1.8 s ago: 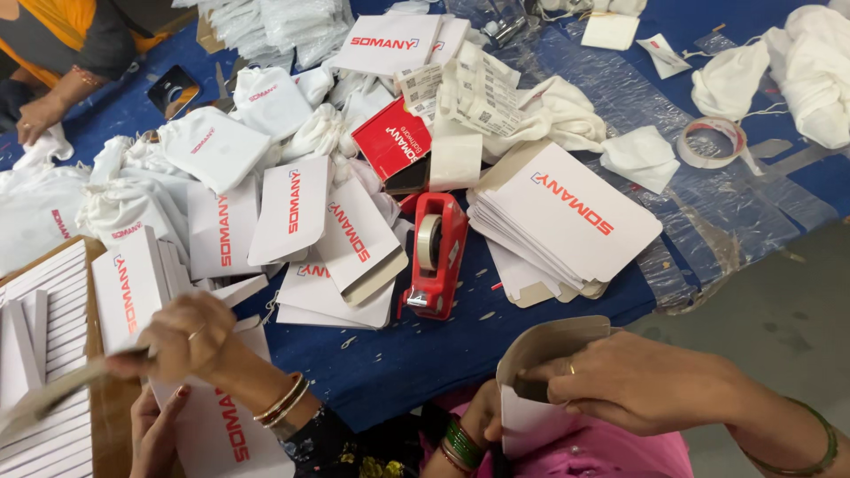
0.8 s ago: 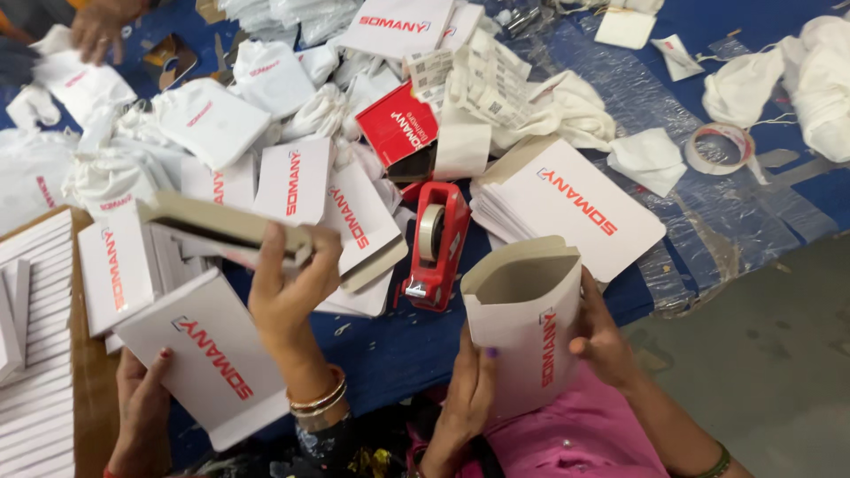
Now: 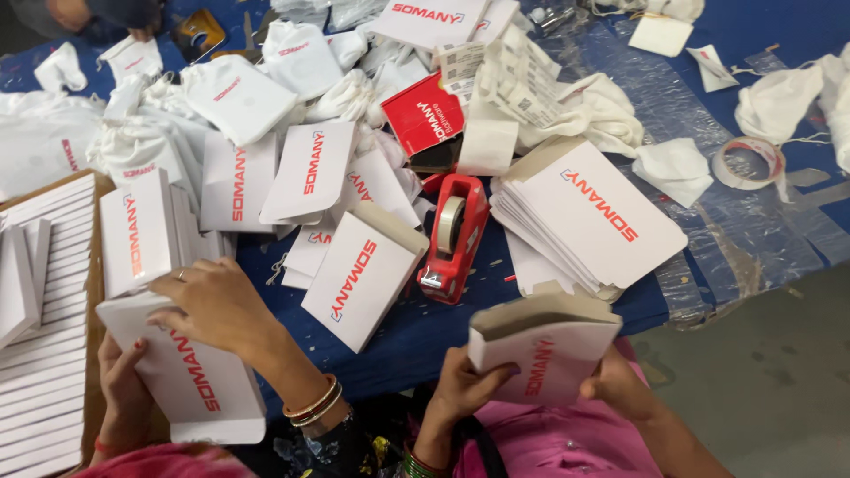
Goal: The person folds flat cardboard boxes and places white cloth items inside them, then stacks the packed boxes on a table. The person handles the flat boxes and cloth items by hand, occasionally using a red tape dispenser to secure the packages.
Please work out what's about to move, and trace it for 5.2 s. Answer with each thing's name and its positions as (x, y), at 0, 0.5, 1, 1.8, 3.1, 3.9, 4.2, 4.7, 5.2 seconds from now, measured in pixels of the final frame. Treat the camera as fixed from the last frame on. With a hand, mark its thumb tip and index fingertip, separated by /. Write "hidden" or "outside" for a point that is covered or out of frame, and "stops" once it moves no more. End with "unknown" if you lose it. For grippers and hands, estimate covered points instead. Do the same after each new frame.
white SOMANY cardboard box: (542, 351) (562, 342) (529, 336) (526, 358) (501, 329) (540, 365) (540, 368) (537, 369) (538, 379)
left hand: (519, 371)/(517, 350) (512, 384)/(524, 352) (499, 376)/(498, 357) (517, 408)/(500, 330) (479, 347)/(477, 329) (498, 352)/(493, 334) (503, 340)/(497, 327) (487, 340)/(487, 321) (502, 355)/(499, 337)
right hand: (584, 390)/(560, 325) (544, 363)/(550, 338) (538, 360)/(543, 338) (548, 363)/(548, 335) (543, 374)/(546, 328) (581, 347)/(593, 321) (581, 338)/(587, 319) (592, 335)/(580, 317) (587, 347)/(587, 323)

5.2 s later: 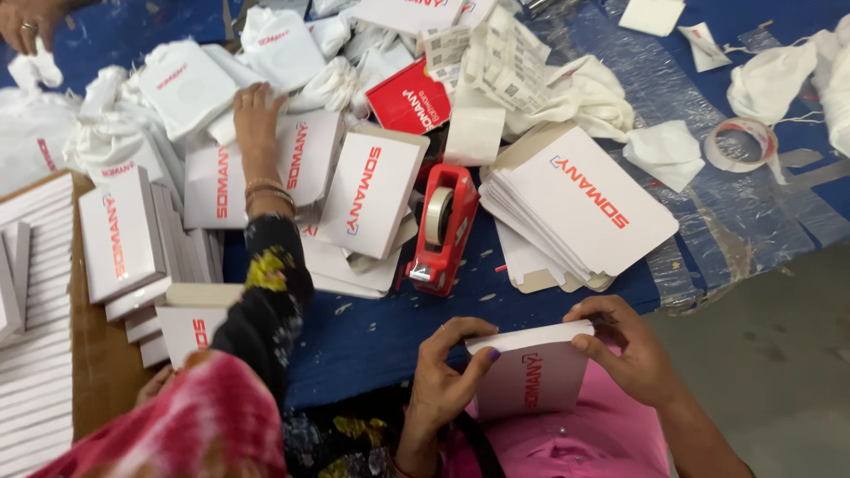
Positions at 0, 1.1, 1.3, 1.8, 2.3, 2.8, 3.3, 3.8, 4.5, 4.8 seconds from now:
white SOMANY cardboard box: (529, 372) (533, 365) (538, 360) (499, 378) (459, 387) (472, 383) (477, 385) (463, 377) (475, 311) (474, 309)
left hand: (492, 349)/(488, 330) (506, 344)/(508, 329) (515, 347)/(513, 332) (481, 394)/(470, 390) (441, 411)/(426, 415) (451, 407)/(440, 408) (456, 407)/(444, 409) (436, 396)/(422, 401) (460, 336)/(435, 341) (463, 337)/(441, 342)
right hand: (578, 339)/(578, 315) (582, 355)/(576, 335) (577, 344)/(574, 331) (532, 288)/(523, 270) (470, 281)/(463, 252) (483, 234)/(487, 241) (510, 260)/(517, 272) (543, 281)/(538, 280) (485, 339)/(480, 312) (489, 337)/(511, 267)

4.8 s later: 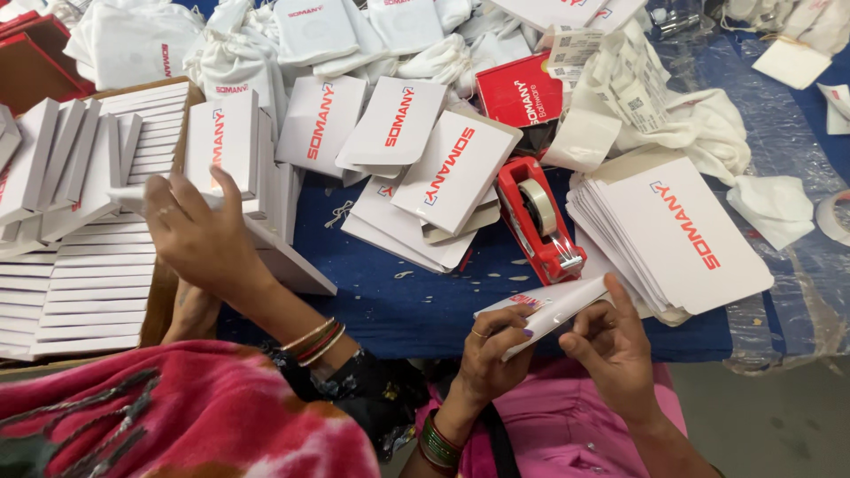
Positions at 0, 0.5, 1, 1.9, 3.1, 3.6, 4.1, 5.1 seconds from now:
white SOMANY cardboard box: (547, 311) (552, 316) (552, 308) (527, 367) (403, 87) stops
white SOMANY cardboard box: (684, 228) (684, 228) (684, 228) (684, 228) (684, 228) (695, 242) (615, 327) (607, 393)
left hand: (540, 334)/(526, 333) (536, 337)/(517, 328) (525, 334)/(538, 299) (498, 374)/(511, 345) (520, 360)/(518, 334) (570, 368)/(571, 347) (558, 358)/(577, 331) (512, 446)/(616, 406)
right hand: (566, 341)/(606, 278) (567, 331)/(621, 267) (551, 319)/(609, 257) (585, 380)/(597, 295) (628, 281)/(636, 259) (691, 317)/(692, 289) (644, 357)/(665, 322) (624, 431)/(609, 417)

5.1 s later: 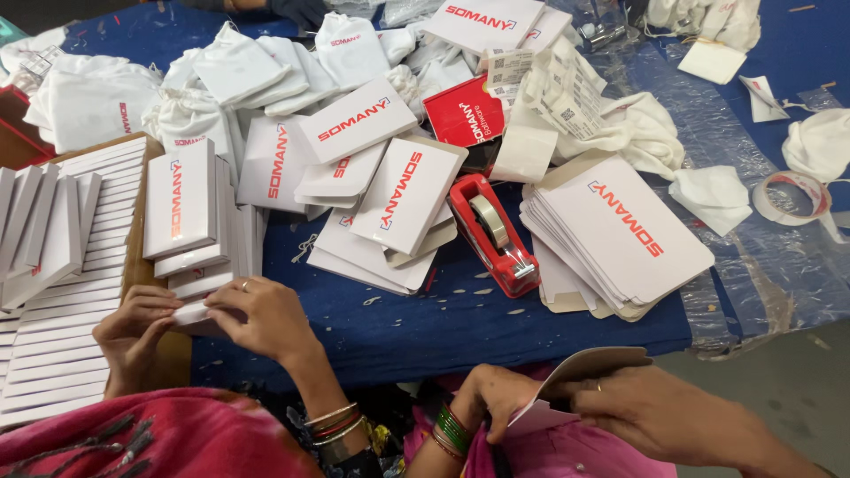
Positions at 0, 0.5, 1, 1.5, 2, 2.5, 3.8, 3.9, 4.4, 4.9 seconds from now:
white SOMANY cardboard box: (571, 389) (580, 391) (583, 359) (563, 329) (560, 332) (549, 329) (557, 345) (560, 338) (571, 362) (564, 328)
left hand: (492, 455)/(589, 402) (540, 440)/(584, 348) (529, 377)/(536, 306) (558, 385)/(521, 297) (544, 390)/(532, 323) (536, 366)/(538, 351) (543, 389)/(540, 357) (540, 380)/(540, 359) (534, 385)/(539, 375) (518, 381)/(511, 340)
right hand: (585, 424)/(573, 412) (612, 430)/(591, 381) (625, 343)/(594, 309) (584, 368)/(579, 303) (588, 374)/(594, 312) (564, 376)/(584, 321) (557, 392)/(555, 369) (555, 379)/(556, 364) (577, 365)/(581, 344) (570, 373)/(574, 349)

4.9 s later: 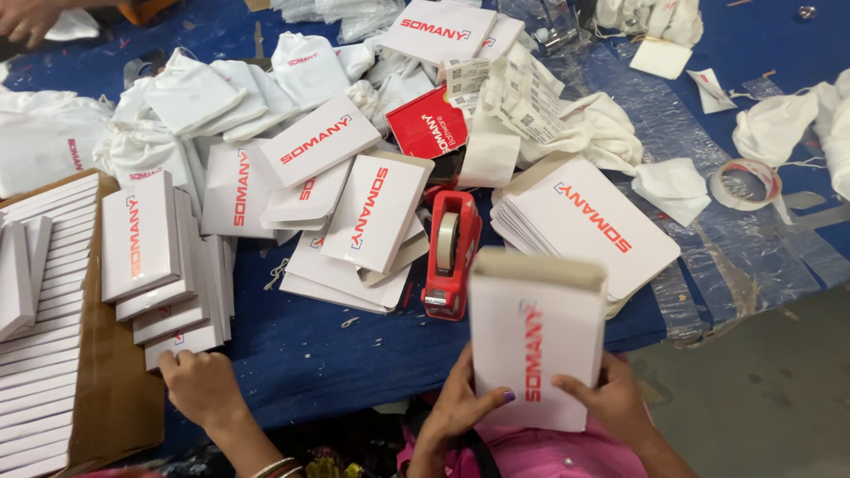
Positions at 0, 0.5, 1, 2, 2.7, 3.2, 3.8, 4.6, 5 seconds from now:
white SOMANY cardboard box: (535, 343) (519, 376) (520, 374) (541, 393) (541, 397) (541, 398) (548, 406) stops
left hand: (505, 394)/(496, 352) (482, 379)/(474, 342) (475, 367)/(477, 347) (496, 386)/(493, 373) (486, 377)/(493, 352) (503, 382)/(498, 368) (504, 382)/(509, 371) (510, 394)/(521, 379) (515, 396)/(522, 376)
right hand: (556, 382)/(559, 358) (555, 388)/(559, 353) (561, 371)/(570, 351) (589, 366)/(585, 353) (601, 359)/(589, 339) (585, 373)/(587, 361) (594, 377)/(584, 368) (597, 383)/(586, 377) (599, 406)/(593, 385)

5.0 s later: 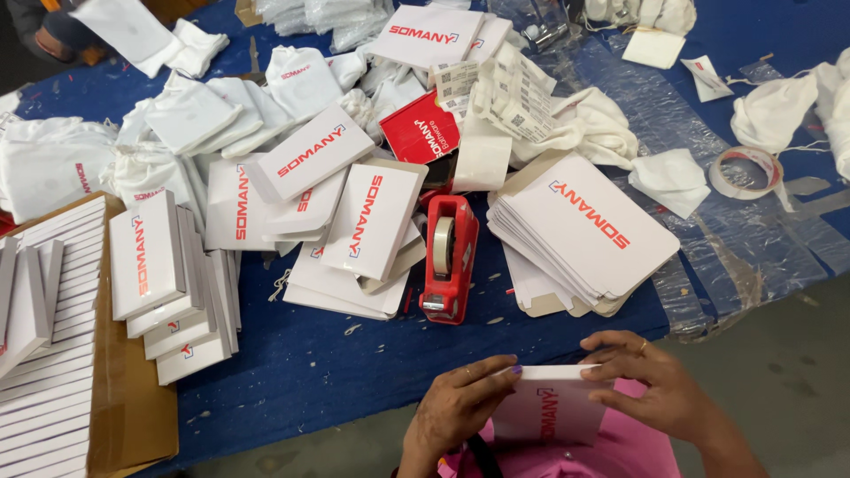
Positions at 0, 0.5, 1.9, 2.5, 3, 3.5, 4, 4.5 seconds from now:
white SOMANY cardboard box: (549, 402) (546, 398) (350, 427) (378, 413) (390, 405) (435, 361) (469, 347) (476, 352)
red tape dispenser: (449, 259) (449, 259) (427, 251) (407, 261) stops
left hand: (510, 393)/(516, 372) (529, 399)/(502, 380) (327, 463)/outside (362, 435)/(320, 456) (379, 434)/(339, 451) (430, 388)/(405, 402) (476, 385)/(464, 390) (476, 380)/(446, 381)
right hand: (596, 398)/(589, 378) (584, 380)/(587, 369) (483, 300)/(496, 251) (494, 251)/(500, 263) (521, 286)/(517, 297) (509, 396)/(503, 386) (501, 371)/(492, 359) (492, 363)/(520, 283)

